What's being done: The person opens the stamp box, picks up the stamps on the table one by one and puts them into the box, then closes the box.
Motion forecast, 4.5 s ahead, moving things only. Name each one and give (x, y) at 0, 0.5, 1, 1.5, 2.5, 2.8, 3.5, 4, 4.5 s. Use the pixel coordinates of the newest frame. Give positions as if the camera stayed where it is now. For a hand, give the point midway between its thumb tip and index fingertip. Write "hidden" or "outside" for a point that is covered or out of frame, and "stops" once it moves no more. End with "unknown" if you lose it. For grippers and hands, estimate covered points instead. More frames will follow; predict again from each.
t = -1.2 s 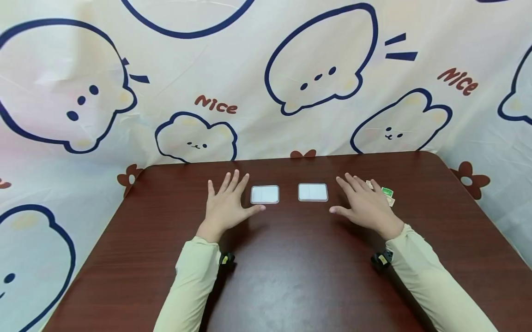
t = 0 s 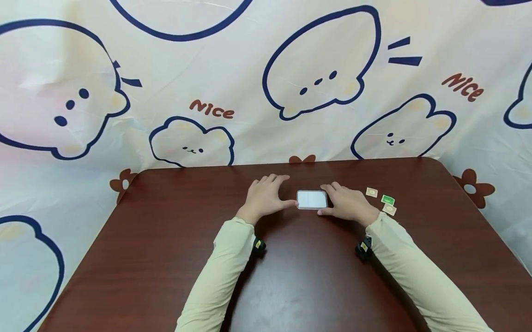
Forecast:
clear plastic box lid: (312, 199) (312, 199) (311, 199) (311, 200) (313, 199) (314, 206) (320, 234) (320, 240) (319, 241)
left hand: (288, 190) (293, 195) (295, 199) stops
right hand: (315, 199) (313, 200) (313, 200) (313, 200) (314, 200) (316, 208) (322, 234) (323, 239) (320, 239)

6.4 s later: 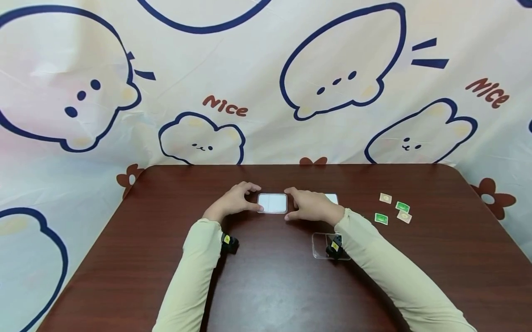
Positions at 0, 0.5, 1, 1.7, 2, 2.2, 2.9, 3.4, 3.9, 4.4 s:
clear plastic box lid: (273, 203) (271, 202) (270, 202) (271, 201) (271, 202) (271, 202) (274, 201) (274, 222) (270, 242) (272, 247)
right hand: (279, 205) (277, 202) (279, 203) (279, 203) (278, 204) (278, 204) (282, 202) (283, 222) (279, 242) (280, 248)

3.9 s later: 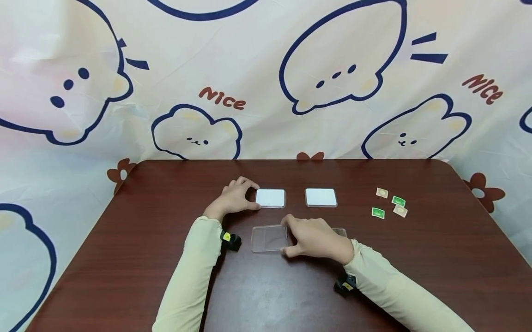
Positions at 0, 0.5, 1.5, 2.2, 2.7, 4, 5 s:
green postage stamp: (378, 213) (378, 213) (378, 213) (378, 213) (378, 213) (353, 201) (315, 196)
left hand: (255, 197) (255, 197) (261, 188) (294, 181) (305, 189) (305, 197) (305, 198)
right hand: (278, 238) (279, 243) (295, 221) (356, 204) (372, 210) (348, 204) (310, 196)

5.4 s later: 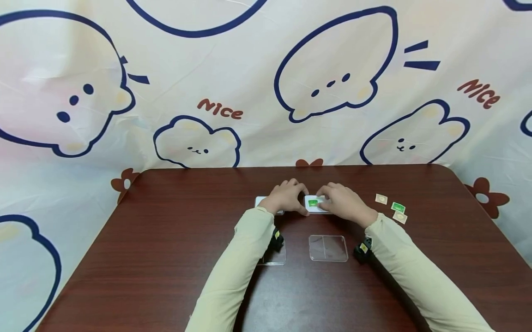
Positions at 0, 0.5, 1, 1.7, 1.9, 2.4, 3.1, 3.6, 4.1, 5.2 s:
green postage stamp: (398, 207) (398, 207) (398, 207) (399, 206) (400, 206) (399, 205) (399, 205) (380, 198) (350, 198) (327, 202)
right hand: (314, 201) (365, 192) (391, 200) (391, 205) (391, 205) (390, 205) (390, 207) (374, 199) (343, 198) (321, 202)

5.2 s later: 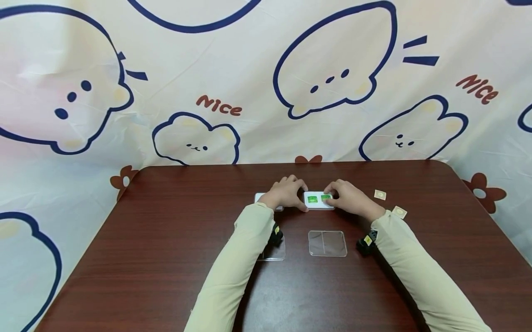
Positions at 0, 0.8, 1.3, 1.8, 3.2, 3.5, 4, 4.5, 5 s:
beige postage stamp: (380, 195) (380, 195) (380, 195) (380, 195) (378, 198) (378, 199) (372, 195) (343, 191) (299, 191)
left hand: (303, 200) (285, 194) (257, 197) (252, 200) stops
right hand: (320, 198) (352, 192) (371, 194) (375, 195) (375, 200) (375, 200) (368, 197) (340, 192) (296, 192)

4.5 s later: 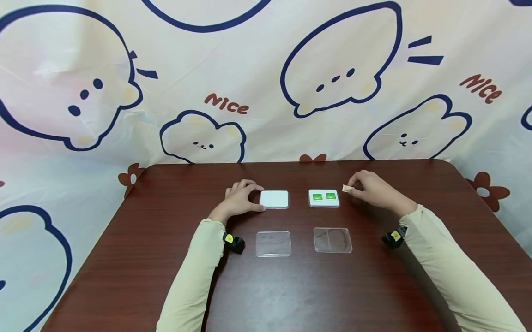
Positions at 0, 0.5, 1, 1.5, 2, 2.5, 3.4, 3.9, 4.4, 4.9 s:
beige postage stamp: (347, 189) (304, 189) (277, 193) (269, 196) stops
right hand: (344, 190) (301, 189) (273, 193) (265, 196) (264, 197) (273, 190) (389, 201) (401, 209) (399, 212) (397, 212)

